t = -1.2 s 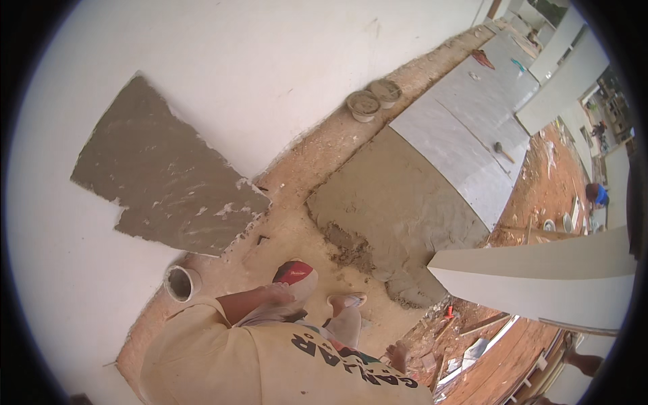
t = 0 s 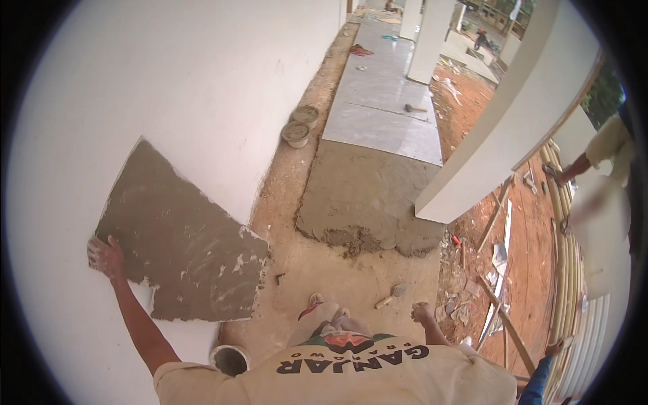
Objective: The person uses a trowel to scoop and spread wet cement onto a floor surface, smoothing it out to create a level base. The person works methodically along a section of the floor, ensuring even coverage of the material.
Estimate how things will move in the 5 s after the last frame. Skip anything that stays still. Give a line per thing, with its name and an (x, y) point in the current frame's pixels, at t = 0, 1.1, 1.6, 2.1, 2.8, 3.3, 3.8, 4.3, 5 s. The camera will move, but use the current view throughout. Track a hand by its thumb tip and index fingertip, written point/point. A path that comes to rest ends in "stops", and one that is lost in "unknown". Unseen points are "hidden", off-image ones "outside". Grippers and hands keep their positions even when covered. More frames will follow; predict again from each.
large notched tile coated with mortar: (177, 246) (183, 236) (183, 236) (179, 247) (196, 234) (203, 244) (205, 244) (204, 250) (199, 234)
left hand: (107, 238)/(91, 237) (103, 235)/(99, 232) (108, 244)/(109, 245) (113, 249)/(114, 250) (126, 257)/(127, 245) (140, 268)/(140, 256) (145, 268)/(147, 250) (166, 153)/(181, 145) (202, 130)/(219, 122)
right hand: (413, 305)/(412, 307) (235, 281)/(238, 276) (195, 281)/(198, 277) (148, 263)/(158, 262) (125, 301)/(143, 276) (127, 314)/(150, 290) (133, 316)/(153, 294) (130, 321)/(152, 296) (123, 304)/(142, 278)

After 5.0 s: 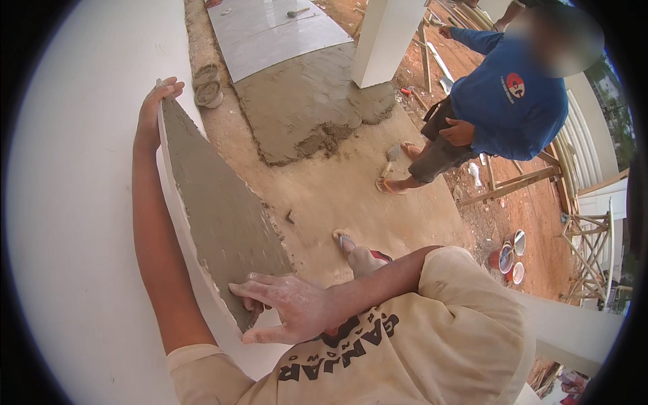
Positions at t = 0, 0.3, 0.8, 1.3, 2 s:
large notched tile coated with mortar: (218, 215) (212, 225) (202, 240) (209, 232) (208, 232)
left hand: (167, 85)/(173, 79) (153, 97)/(165, 89) (142, 100)/(154, 98) (129, 90)/(144, 107) (89, 90)/(100, 101)
right hand: (250, 338)/(233, 285) (286, 248)/(287, 245) (281, 303)/(278, 317) (277, 304)/(274, 315) (304, 294)/(307, 298)

